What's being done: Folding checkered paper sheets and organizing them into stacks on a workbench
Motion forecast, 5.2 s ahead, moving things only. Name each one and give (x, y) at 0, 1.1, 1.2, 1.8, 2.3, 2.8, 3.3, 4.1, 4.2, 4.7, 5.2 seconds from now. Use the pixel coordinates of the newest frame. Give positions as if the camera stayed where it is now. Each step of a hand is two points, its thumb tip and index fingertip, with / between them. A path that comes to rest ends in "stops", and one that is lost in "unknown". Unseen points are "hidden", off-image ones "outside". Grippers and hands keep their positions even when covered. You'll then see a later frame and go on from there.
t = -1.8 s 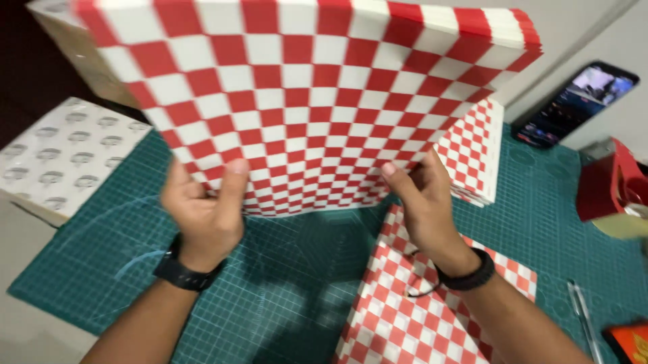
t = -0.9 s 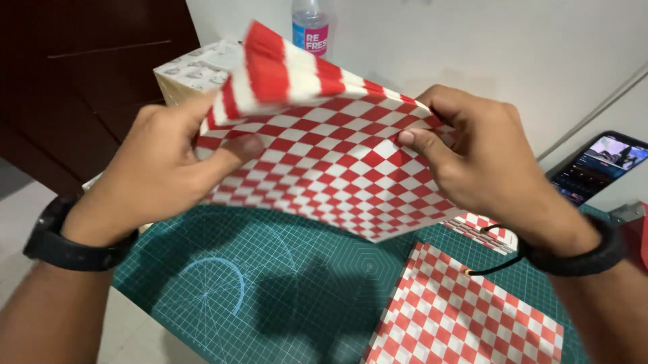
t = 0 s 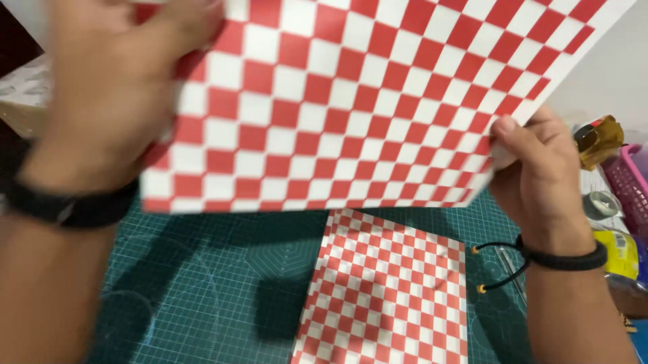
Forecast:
thick bundle of red-and-white checkered sheets: (354, 106) (345, 134) (346, 133) (340, 129) (341, 129) (342, 130) (343, 129) (336, 127) stops
left hand: outside/(197, 2) (264, 90)/(259, 81) (255, 103)/(256, 95) (256, 151)/(259, 138) (260, 159)/(261, 144) (264, 157)/(260, 140) (270, 158)/(268, 145) (258, 161)/(258, 146) (257, 161)/(257, 145) (256, 160)/(259, 145) (258, 163)/(264, 147)
right hand: (502, 123)/(488, 94) (407, 147)/(406, 141) (407, 147)/(406, 140) (405, 140)/(408, 139) (406, 139)/(408, 138) (404, 139)/(407, 138) (403, 137)/(407, 138) (402, 135)/(402, 133) stops

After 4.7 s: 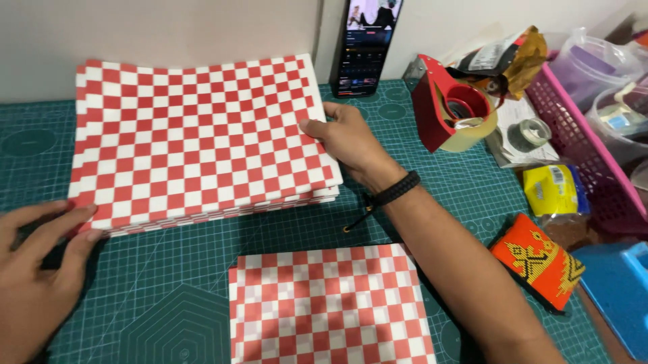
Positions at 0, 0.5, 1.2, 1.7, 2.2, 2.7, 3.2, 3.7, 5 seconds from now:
left hand: (92, 229)/(83, 206) (97, 232)/(94, 206) (95, 234)/(91, 207) (95, 233)/(92, 206) (96, 233)/(94, 206) (94, 234)/(85, 199) (95, 233)/(77, 190) (96, 232)/(85, 199) (110, 229)/(94, 201)
right hand: (299, 122)/(299, 115) (297, 121)/(300, 115) (298, 121)/(300, 114) (331, 106)/(335, 81) (310, 140)/(310, 104) (310, 143)/(309, 109) (309, 147)/(308, 112) (308, 146)/(304, 141) (307, 153)/(306, 135)

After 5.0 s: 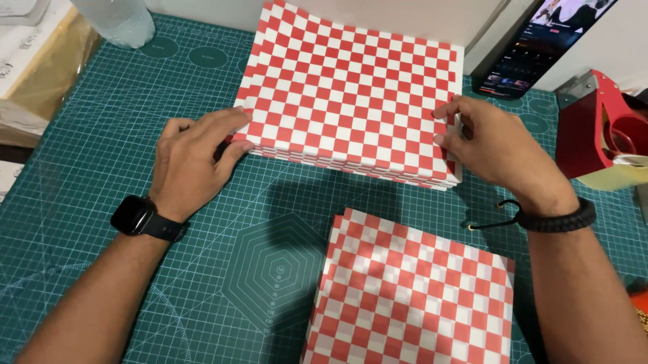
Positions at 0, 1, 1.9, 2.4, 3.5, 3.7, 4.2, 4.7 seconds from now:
thin stack of red-and-white checkered sheets: (413, 303) (413, 303) (423, 325) (430, 313) (424, 314) stops
left hand: (251, 145)/(248, 118) (242, 136)/(232, 121) (456, 278)/(457, 247) (440, 254)/(439, 280) (432, 257)/(447, 274) stops
right hand: (438, 136)/(440, 119) (511, 274)/(506, 250) (501, 299)/(503, 271) (535, 299)/(531, 282) (494, 295)/(523, 272) (492, 298)/(521, 277) (496, 293)/(518, 274) (496, 292)/(514, 270)

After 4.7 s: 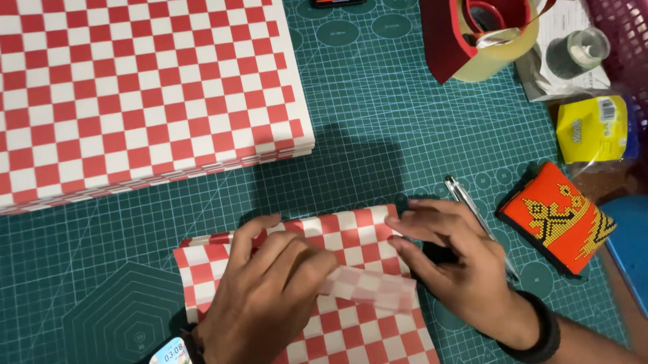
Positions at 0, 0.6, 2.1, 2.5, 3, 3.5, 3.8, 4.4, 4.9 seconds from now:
left hand: (304, 252)/(323, 272) (315, 253)/(326, 274) (310, 255)/(329, 270) (317, 258)/(329, 271) (310, 255)/(324, 276) (322, 257)/(325, 277) (315, 256)/(329, 274) stops

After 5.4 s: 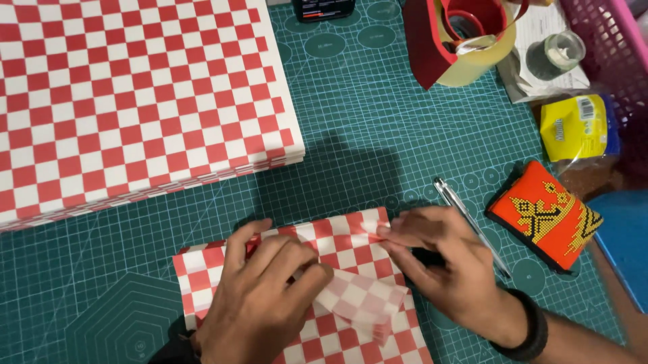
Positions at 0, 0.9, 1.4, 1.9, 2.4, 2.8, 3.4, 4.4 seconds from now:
thin stack of red-and-white checkered sheets: (309, 315) (309, 314) (308, 302) (307, 301) (307, 309) stops
right hand: (386, 251)/(395, 229) (388, 247)/(400, 220) (401, 267)/(416, 255) (387, 253)/(402, 231) (385, 247)/(398, 222) (392, 268)/(403, 252) (400, 261)/(410, 245) (404, 253)/(409, 236)

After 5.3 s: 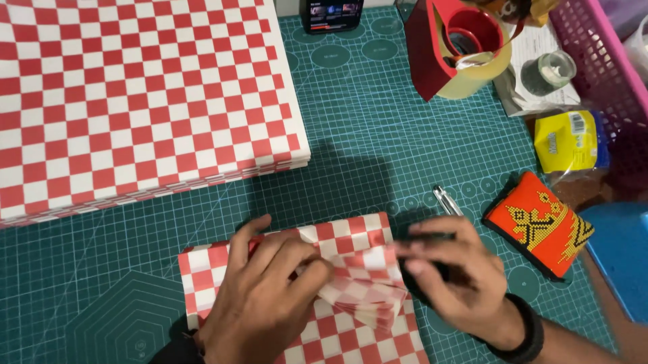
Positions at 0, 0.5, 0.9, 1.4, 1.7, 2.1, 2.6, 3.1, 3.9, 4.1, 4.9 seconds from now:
left hand: (316, 263)/(320, 278) (302, 262)/(318, 277) (316, 264)/(321, 276) (304, 265)/(317, 277) (323, 277)/(316, 280) (317, 272)/(317, 277) (320, 267)/(321, 277) (311, 266)/(321, 278) (298, 260)/(320, 274) (314, 269)/(314, 281) (305, 262)/(317, 277)
right hand: (400, 265)/(407, 245) (405, 258)/(410, 242) (403, 263)/(414, 247) (401, 257)/(408, 241) (387, 253)/(391, 235) (392, 262)/(403, 234) (393, 263)/(426, 240) (386, 255)/(400, 229) (386, 253)/(392, 225) (389, 259)/(394, 237) (386, 253)/(398, 225)

